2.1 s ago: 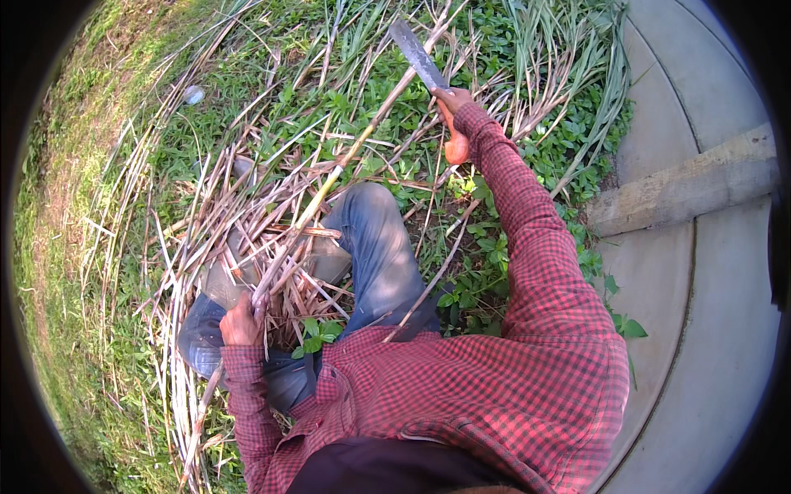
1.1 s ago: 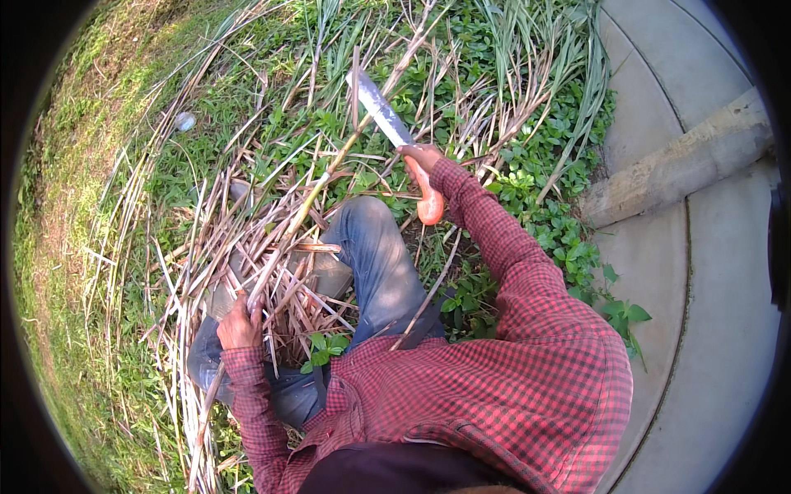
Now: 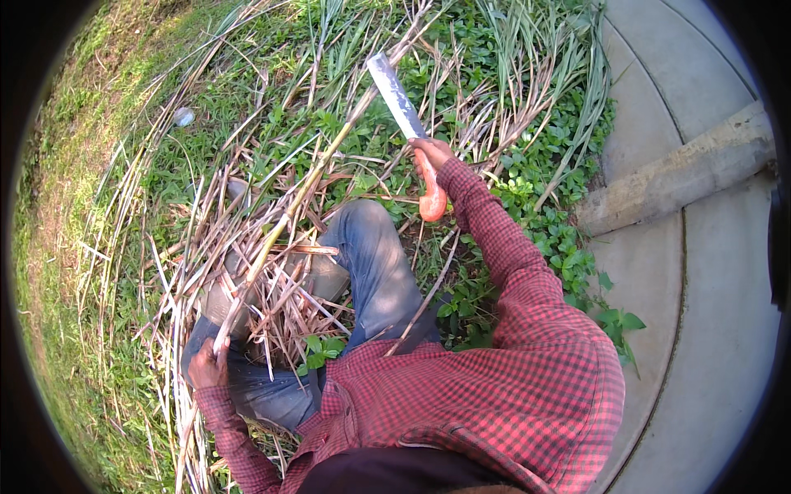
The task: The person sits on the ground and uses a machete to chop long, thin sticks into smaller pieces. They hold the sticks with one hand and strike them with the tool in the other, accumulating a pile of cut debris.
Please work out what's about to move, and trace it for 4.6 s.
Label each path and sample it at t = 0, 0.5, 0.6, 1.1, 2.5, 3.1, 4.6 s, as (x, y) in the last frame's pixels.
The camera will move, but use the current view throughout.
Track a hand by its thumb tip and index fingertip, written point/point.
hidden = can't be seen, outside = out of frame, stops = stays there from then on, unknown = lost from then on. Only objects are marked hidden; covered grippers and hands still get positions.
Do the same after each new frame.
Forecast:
machete with orange handle: (409, 126) (431, 85) (428, 79) (431, 61) (378, 116) (449, 195) (441, 211)
long yellowish cane stalk: (287, 217) (292, 202) (290, 202) (301, 216) (268, 227) (263, 273) (256, 291)
cane top with green leaves: hidden hidden hidden hidden (411, 107) (410, 162) (410, 162)
left hand: (225, 340)/(215, 346) (207, 379)/(205, 389) (207, 383)/(205, 398) (218, 396)/(216, 415) (215, 343)/(209, 356) (237, 338)/(225, 322) (230, 312)/(233, 324)
right hand: (411, 141)/(413, 149) (428, 95)/(430, 106) (424, 89)/(425, 101) (423, 66)/(423, 79) (380, 135)/(382, 142) (444, 204)/(446, 211) (437, 223)/(441, 229)

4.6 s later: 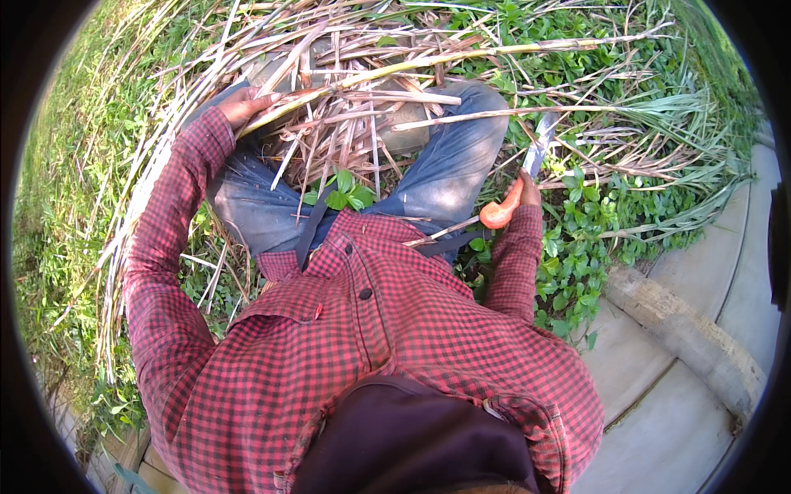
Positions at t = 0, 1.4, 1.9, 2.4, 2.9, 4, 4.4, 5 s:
machete with orange handle: (533, 163) (616, 88) (565, 61) (561, 70) (506, 77) (635, 109) (625, 138) (611, 169)
long yellowish cane stalk: (324, 90) (409, 62) (400, 62) (393, 70) (382, 70) (410, 39) (405, 41) (367, 34)
left hand: (280, 93)/(272, 107) (308, 101)/(288, 101) (307, 102)/(290, 101) (307, 103)/(292, 102) (308, 104)/(293, 99) (335, 64)/(311, 61) (335, 68)/(311, 65) (296, 56)/(281, 51)
right hand: (522, 168)/(518, 175) (613, 89)/(612, 85) (573, 60)/(569, 67) (556, 72)/(551, 65) (512, 79)/(519, 71) (606, 140)/(611, 136) unknown

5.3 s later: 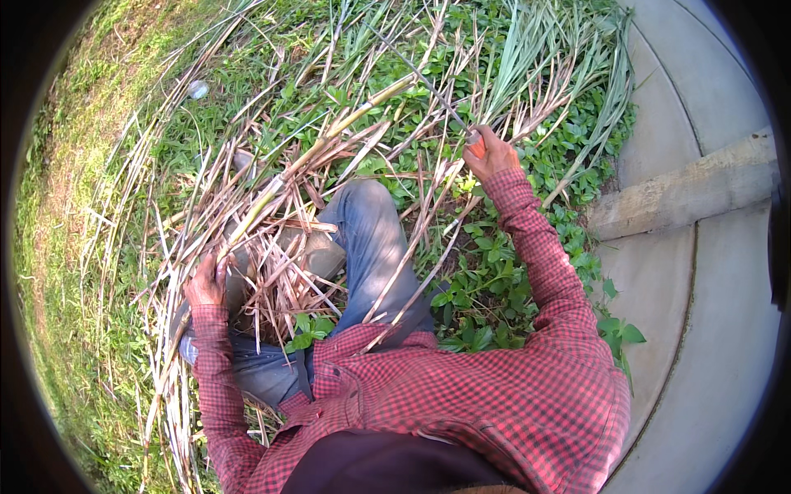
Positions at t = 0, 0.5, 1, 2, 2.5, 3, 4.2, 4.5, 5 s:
machete with orange handle: (445, 105) (482, 132) (378, 149) (430, 164) (457, 142) (398, 183) (333, 226) (355, 185) (323, 208)
long yellowish cane stalk: (256, 209) (260, 227) (256, 233) (262, 227) (258, 234) (253, 257) (226, 304) (214, 277) (224, 248)
left hand: (223, 260)/(214, 255) (229, 271)/(219, 268) (234, 271)/(224, 268) (246, 256)/(230, 251) (167, 339)/(155, 338) (163, 371)/(171, 380) (176, 407)/(167, 400) (185, 351)/(177, 347) (210, 291)/(204, 290)
right hand: (467, 149)/(478, 131) (502, 159)/(509, 153) (414, 156)/(420, 148) (450, 195)/(457, 181) (451, 157)/(453, 158) (391, 207)/(396, 203) (349, 255)/(355, 247) (355, 206)/(362, 202) (337, 227)/(341, 221)

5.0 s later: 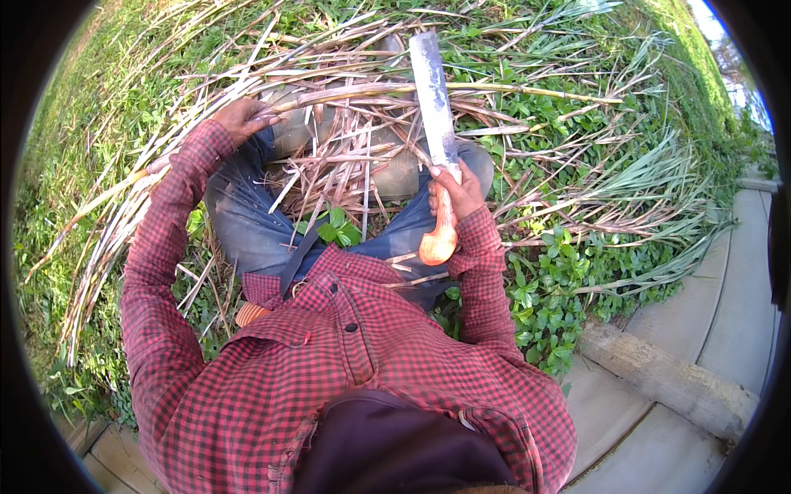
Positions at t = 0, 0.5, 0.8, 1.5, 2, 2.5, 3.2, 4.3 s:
machete with orange handle: (441, 143) (418, 151) (465, 156) (482, 139) (494, 125) (475, 131) (390, 149) (433, 136)
long yellowish cane stalk: (321, 96) (342, 108) (295, 123) (304, 117) (313, 108) (331, 91) (288, 129) (247, 151)
left hand: (274, 121)/(266, 115) (335, 120)/(335, 92) (177, 144)/(172, 128) (199, 167)/(188, 159) (229, 138)/(213, 141) (281, 105)/(261, 119) (269, 144)/(255, 123) (306, 129)/(302, 124)
right hand: (440, 168)/(443, 165) (417, 177)/(420, 174) (456, 169)/(459, 170) (466, 148)/(467, 154) (473, 134)/(476, 137) (448, 144)/(454, 142) (391, 179)/(396, 174) (432, 161)/(439, 160)

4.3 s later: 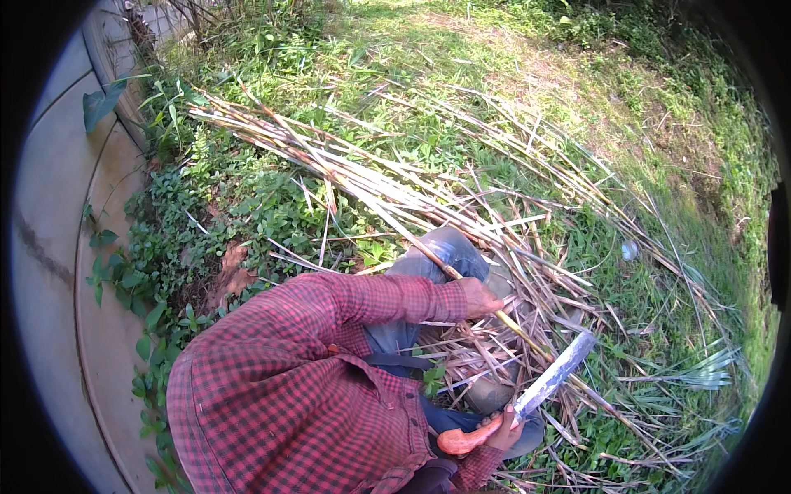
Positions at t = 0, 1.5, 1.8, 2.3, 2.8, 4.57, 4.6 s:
machete with orange handle: (534, 395) (528, 396) (557, 423) (545, 422) (549, 415) (541, 430) (540, 428)
long yellowish cane stalk: (451, 272) (496, 318) (504, 327) (510, 330) (508, 329) (507, 349) (507, 347)
left hand: (489, 309)/(491, 304) (478, 311)/(484, 303) (480, 313)/(484, 303) (480, 313)/(484, 302) (477, 311)/(486, 299) (477, 326)/(478, 313) (478, 326)/(477, 313)
right hand: (517, 408)/(518, 410) (501, 410)/(505, 411) (536, 423)/(536, 426) (524, 431)/(527, 431) (529, 422)/(530, 421) (519, 443)/(522, 437) (522, 443)/(525, 437)

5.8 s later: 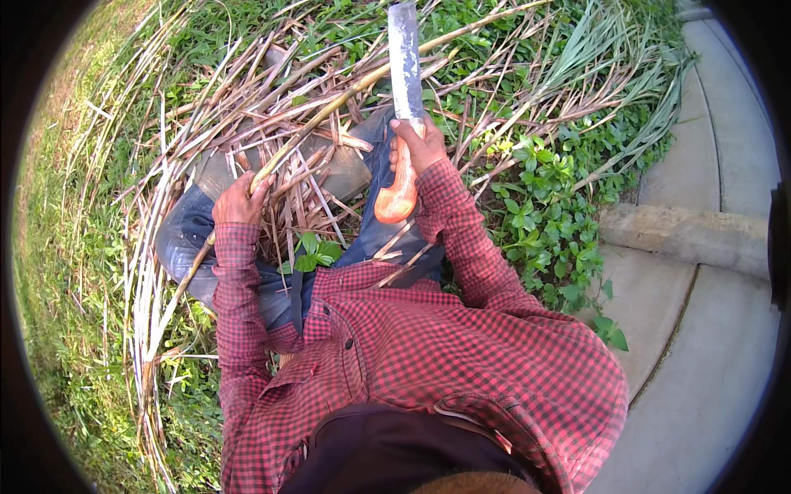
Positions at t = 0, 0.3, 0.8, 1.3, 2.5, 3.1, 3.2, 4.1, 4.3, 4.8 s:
machete with orange handle: (408, 106) (357, 123) (384, 78) (399, 48) (539, 209) (533, 207) stops
long yellowish cane stalk: (282, 153) (270, 163) (285, 141) (201, 48) hidden hidden hidden hidden hidden hidden
cane top with green leaves: (504, 130) (504, 130) (504, 130) (504, 130) (493, 132) (606, 119) (611, 113) (583, 120) stops
left hand: (270, 181)/(249, 178) (264, 185)/(244, 187) (251, 189)/(230, 191) (90, 221)/(78, 217) (462, 154)/(456, 126) (569, 139)/(571, 143) (588, 126)/(592, 134) (547, 119)/(549, 90) (453, 76)/(449, 48) (343, 101)/(320, 68)
right hand: (389, 126)/(395, 124) (353, 150)/(357, 142) (377, 111)/(381, 106) (382, 93)/(387, 76) (512, 211)/(520, 213) (506, 211)/(517, 216) (506, 212)/(517, 217) (495, 216)/(517, 216) stops

